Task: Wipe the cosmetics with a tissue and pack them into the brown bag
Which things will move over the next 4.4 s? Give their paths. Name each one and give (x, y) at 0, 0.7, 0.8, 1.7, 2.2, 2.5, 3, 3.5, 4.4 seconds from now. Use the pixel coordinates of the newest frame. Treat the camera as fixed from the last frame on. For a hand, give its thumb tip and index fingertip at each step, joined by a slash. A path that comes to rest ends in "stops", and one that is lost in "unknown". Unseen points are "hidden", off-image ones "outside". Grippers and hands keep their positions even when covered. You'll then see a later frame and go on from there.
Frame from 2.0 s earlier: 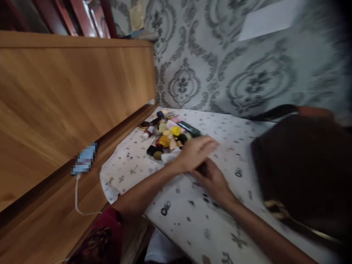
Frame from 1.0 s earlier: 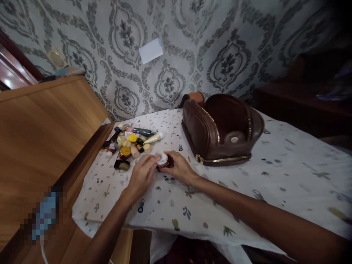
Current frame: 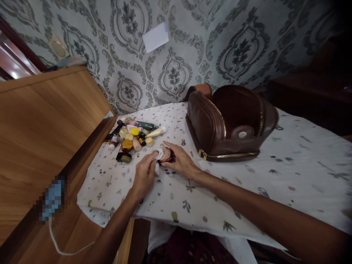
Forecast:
white tissue: (159, 155) (166, 154) (168, 155) (155, 160) (154, 159) (158, 159) (158, 157) (159, 157) (171, 153)
red jar with rose-gold lid: (167, 155) (171, 157) (173, 154) (164, 158) (163, 156) (165, 158) (165, 158) (168, 156) (180, 155)
left hand: (155, 160)/(160, 154) (160, 162)/(167, 156) (161, 163)/(169, 157) (157, 153)/(161, 152) (155, 152)/(157, 147) (155, 154)/(161, 151) (154, 154)/(162, 151) (153, 156)/(162, 154) (167, 166)/(177, 158)
right hand: (162, 163)/(161, 142) (166, 162)/(163, 148) (167, 162)/(165, 148) (169, 164)/(165, 151) (167, 159)/(166, 150) (166, 159)/(166, 150) (168, 158)/(164, 146) (167, 151)/(169, 151) (172, 140)/(173, 152)

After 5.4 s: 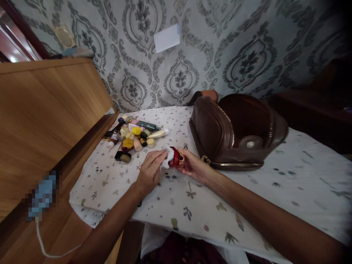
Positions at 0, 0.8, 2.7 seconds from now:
white tissue: (168, 158) (159, 166) (170, 163)
red jar with rose-gold lid: (176, 158) (167, 154) (174, 167)
left hand: (160, 163)/(170, 153) (163, 159)/(163, 150) (165, 164)/(170, 156)
right hand: (175, 147)/(174, 156) (173, 156)/(171, 144) (163, 167)/(168, 159)

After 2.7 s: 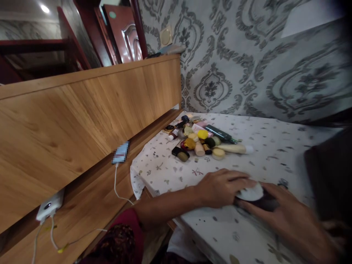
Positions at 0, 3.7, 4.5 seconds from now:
left hand: (242, 189)/(254, 184) (236, 188)/(242, 189) (197, 116)/(194, 110)
right hand: (239, 192)/(248, 186) outside (238, 176)/(229, 176)

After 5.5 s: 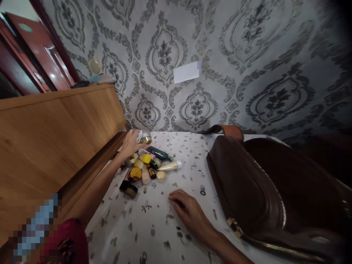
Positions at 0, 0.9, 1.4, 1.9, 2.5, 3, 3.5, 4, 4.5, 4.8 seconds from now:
white tissue: (139, 136) (146, 144) (147, 150) (165, 208) (161, 220) (185, 195) (173, 196) (193, 214) (185, 213) (185, 206)
frosted jar with gold lid: (146, 138) (151, 142) (156, 149) (184, 199) (183, 197) (188, 201) (185, 199) (183, 197) (188, 200) (188, 204)
left hand: (145, 143)/(141, 134) (150, 149)/(147, 139) (159, 155)/(152, 143) (173, 191)/(171, 182) (161, 211)/(166, 207) (184, 202)/(186, 186) (181, 205)/(170, 203) (182, 212)/(185, 212) (179, 196)/(188, 189) (189, 213)/(189, 193)
right hand: (174, 200)/(168, 201) (173, 202)/(167, 204) (173, 197)/(172, 183) (175, 208)/(181, 186) (181, 209)/(182, 186) (180, 207)/(181, 190) (181, 209)/(181, 192) (185, 209)/(179, 192) (184, 210)/(181, 198) (184, 209)/(183, 199)

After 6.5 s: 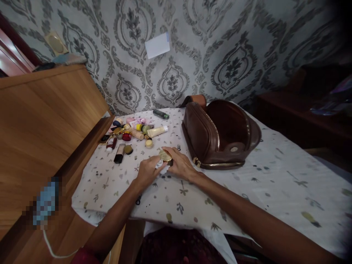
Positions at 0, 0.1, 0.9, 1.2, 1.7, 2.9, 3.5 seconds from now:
white tissue: (162, 167) (162, 166) (150, 166) (152, 168) (153, 159) (155, 162) (153, 163)
frosted jar with gold lid: (166, 157) (167, 158) (159, 169) (161, 165) (161, 157) (167, 152) (164, 153)
left hand: (165, 161)/(161, 165) (163, 158)/(160, 163) (152, 149)/(157, 153) (152, 150)/(156, 160) (160, 161)/(156, 148) (156, 162)/(159, 157) (155, 162)/(155, 146)
right hand: (167, 165)/(162, 148) (166, 165)/(163, 149) (158, 178)/(154, 161) (158, 173)/(155, 157) (162, 163)/(160, 153) (171, 145)/(167, 154) (165, 156)/(168, 148)

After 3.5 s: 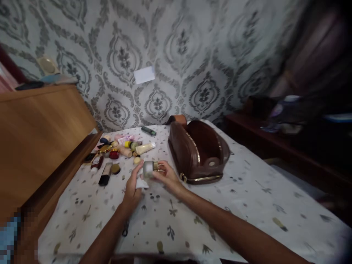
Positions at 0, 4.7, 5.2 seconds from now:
white tissue: (141, 181) (148, 192) (148, 193)
left hand: (144, 180)/(143, 163) (159, 181)/(157, 183) (158, 180)/(156, 183)

